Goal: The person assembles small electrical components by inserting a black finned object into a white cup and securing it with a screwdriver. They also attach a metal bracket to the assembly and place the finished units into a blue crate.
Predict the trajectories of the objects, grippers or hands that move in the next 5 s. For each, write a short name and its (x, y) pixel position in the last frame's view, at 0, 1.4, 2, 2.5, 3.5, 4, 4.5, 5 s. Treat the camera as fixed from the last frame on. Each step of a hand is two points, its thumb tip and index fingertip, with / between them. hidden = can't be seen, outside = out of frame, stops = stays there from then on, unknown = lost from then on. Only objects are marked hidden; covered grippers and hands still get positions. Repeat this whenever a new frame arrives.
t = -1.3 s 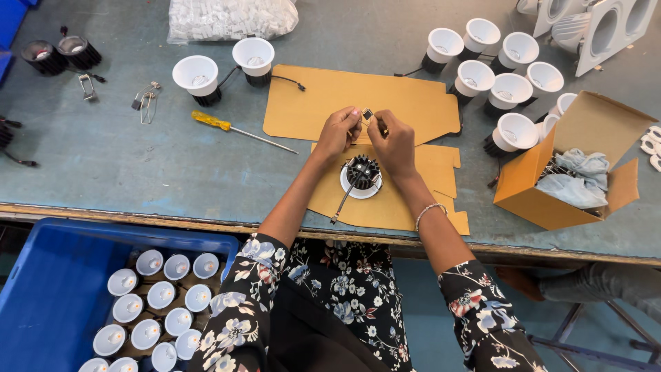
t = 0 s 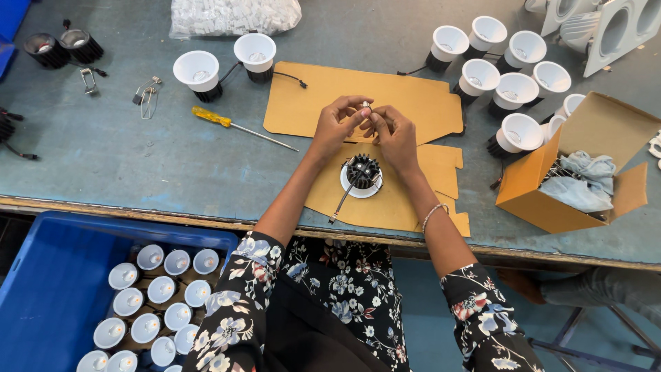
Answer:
metal spring clip: (365, 110) (367, 110) (365, 116) (363, 122) (362, 125) (337, 102) stops
metal spring clip: (370, 112) (375, 111) (379, 122) (383, 114) (402, 113) (379, 116) (367, 120) (370, 118)
left hand: (367, 112)/(369, 102) (375, 128)/(364, 111) (362, 118)/(359, 126) (360, 119)/(357, 127) (362, 124)/(357, 126) (360, 122)/(367, 94) (368, 117)/(359, 113) (368, 116)/(364, 116)
right hand: (373, 113)/(367, 118) (381, 109)/(377, 112) (384, 109)/(382, 108) (379, 111)/(375, 113) (406, 104)/(402, 104) (380, 114)/(374, 119) (372, 119)/(363, 123) (375, 117)/(369, 120)

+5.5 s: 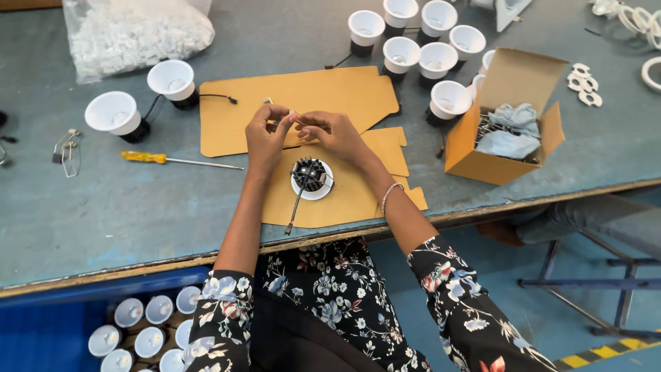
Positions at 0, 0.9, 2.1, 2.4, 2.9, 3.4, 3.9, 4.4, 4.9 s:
white downlight with black finned heatsink: (311, 178) (317, 182) (318, 207) (299, 220) (89, 185) (133, 172) (131, 185) stops
white downlight with black finned heatsink: (400, 58) (400, 58) (400, 58) (400, 58) (400, 58) (400, 58) (400, 58) (408, 65) (376, 51)
metal spring clip: (296, 120) (380, 201) (375, 177) (382, 172) (376, 177) (372, 178) (378, 172) (383, 178) (383, 176)
left hand: (295, 115)/(289, 114) (330, 200)/(300, 158) (319, 241)/(305, 216) (302, 253)/(273, 224) (121, 212)/(123, 194) (175, 208)/(177, 195) (252, 182)/(247, 171) (417, 89)/(388, 59) (393, 60)/(370, 51)
right hand: (306, 128)/(299, 118) (379, 202)/(366, 192) (380, 175)/(377, 162) (381, 177)/(384, 159) (377, 179)/(377, 163) (375, 181)/(374, 171) (375, 177)/(370, 167) (378, 182)/(380, 174) (379, 180)/(383, 173)

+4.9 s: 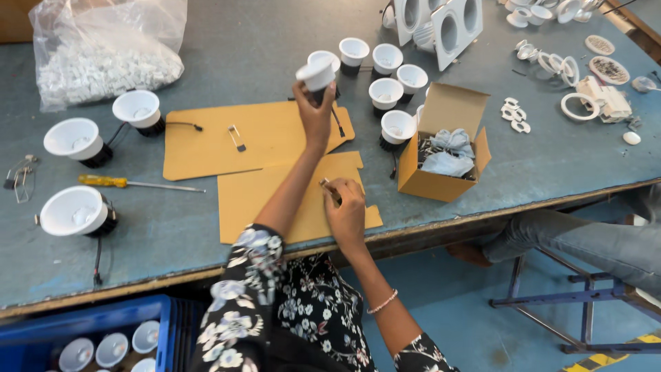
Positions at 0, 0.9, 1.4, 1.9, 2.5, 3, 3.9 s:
white downlight with black finned heatsink: (317, 79) (248, 223) (245, 223) (261, 233) (266, 232) (268, 230) (262, 305)
metal spring clip: (329, 188) (318, 196) (294, 223) (277, 237) (274, 241) (275, 236) hidden
left hand: (332, 86)/(312, 79) (261, 237)/(239, 210) (259, 236)/(243, 202) (259, 246)/(262, 215) (261, 229)/(266, 218) (261, 234)/(265, 224) (269, 313)/(269, 301)
right hand: (326, 193)/(329, 186) (320, 203)/(326, 193) (302, 228)/(291, 226) (284, 238)/(274, 238) (277, 244)/(271, 243) (282, 245)/(284, 236) (283, 316)/(279, 283)

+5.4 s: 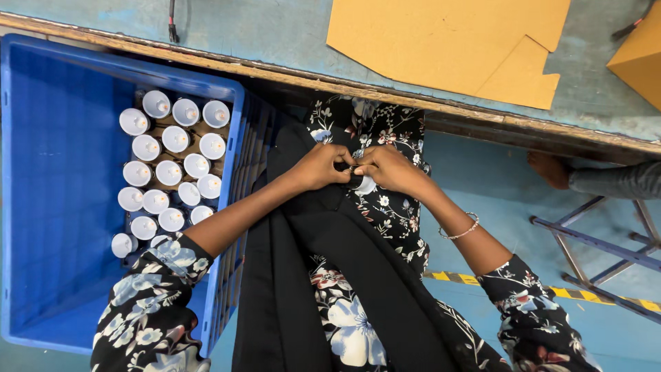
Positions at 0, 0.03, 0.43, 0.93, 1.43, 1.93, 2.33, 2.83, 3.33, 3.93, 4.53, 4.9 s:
white downlight with black finned heatsink: (360, 179) (360, 179) (361, 179) (362, 180) (358, 175) (440, 67) (443, 13) (449, 3) (424, 29) stops
metal spring clip: hidden hidden hidden hidden hidden hidden (458, 27) (466, 24) (431, 48) stops
left hand: (351, 175)/(352, 166) (351, 175)/(352, 166) (349, 172)/(352, 168) (347, 178)/(353, 168) (354, 183)/(356, 155) outside outside outside outside outside outside outside
right hand: (356, 171)/(358, 169) (356, 171)/(358, 168) (356, 172)/(357, 167) (359, 174)/(358, 168) (364, 176)/(361, 161) (452, 81)/(469, 68) (440, 35)/(457, 38) (445, 30)/(458, 31) (425, 61)/(429, 61) (422, 62)/(426, 62) (425, 57)/(427, 61) (430, 54)/(428, 64)

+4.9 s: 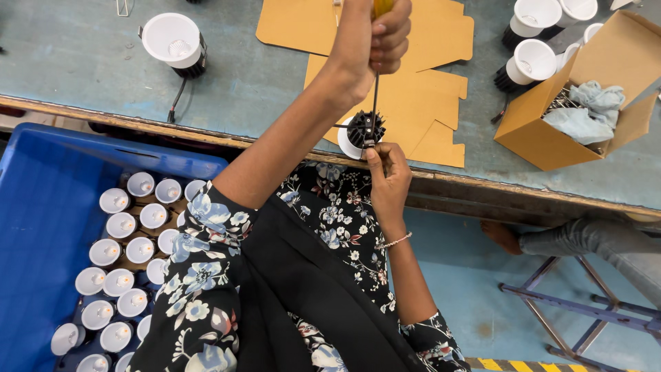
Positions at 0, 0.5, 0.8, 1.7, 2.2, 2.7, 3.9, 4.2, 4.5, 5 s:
white downlight with black finned heatsink: (362, 133) (359, 134) (359, 133) (358, 134) (358, 133) (357, 135) (352, 143) (351, 139) (359, 133) (358, 133)
yellow-handled screwdriver: (378, 62) (363, 60) (363, 63) hidden hidden (359, 68) (368, 96) (362, 73) (375, 64) (377, 67)
left hand: outside/(368, 36) (361, 3)/(340, 26) outside/(337, 25) unknown
right hand: (369, 150)/(370, 156) (377, 146)/(373, 154) (379, 142)/(375, 152) (376, 143)/(373, 152) (380, 143)/(374, 151) (377, 142)/(373, 152) (372, 142)/(368, 150) (362, 151)/(370, 150) (352, 147)/(368, 155) (351, 147)/(367, 155)

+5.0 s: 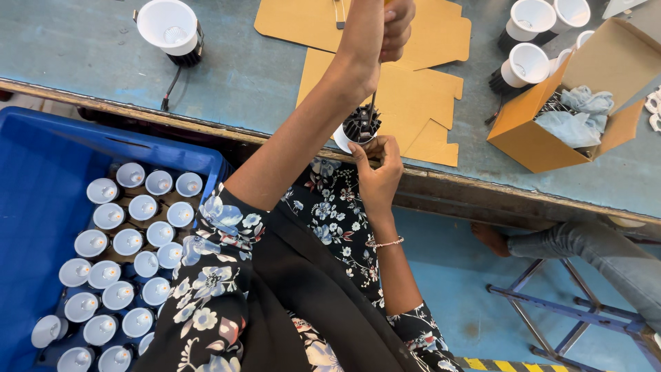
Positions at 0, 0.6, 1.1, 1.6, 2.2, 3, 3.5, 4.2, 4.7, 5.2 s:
white downlight with black finned heatsink: (358, 128) (357, 127) (359, 130) (341, 123) (369, 124) (377, 120) (381, 118) (425, 70) (412, 66) (414, 63)
metal spring clip: (366, 139) (364, 140) (366, 143) hidden hidden hidden hidden (402, 81) (387, 66) (389, 65)
yellow-handled screwdriver: (380, 62) (376, 66) (361, 58) hidden hidden hidden (239, 70) (226, 63) stops
left hand: outside/(377, 23) outside/(372, 18) outside/(341, 10) (456, 16)/(458, 19) (501, 319)/(488, 240) (531, 155)/(479, 131) (334, 99)/(324, 103) (339, 45)/(326, 6) (359, 38)/(359, 31) (350, 68)/(352, 56)
right hand: (350, 142)/(366, 151) (349, 143)/(366, 151) (352, 146)/(368, 152) (356, 143)/(370, 142) (369, 148)/(385, 147) (368, 152)/(400, 130) (375, 110)/(397, 98) (404, 84)/(444, 72) (389, 86)/(427, 52) (392, 81)/(427, 53)

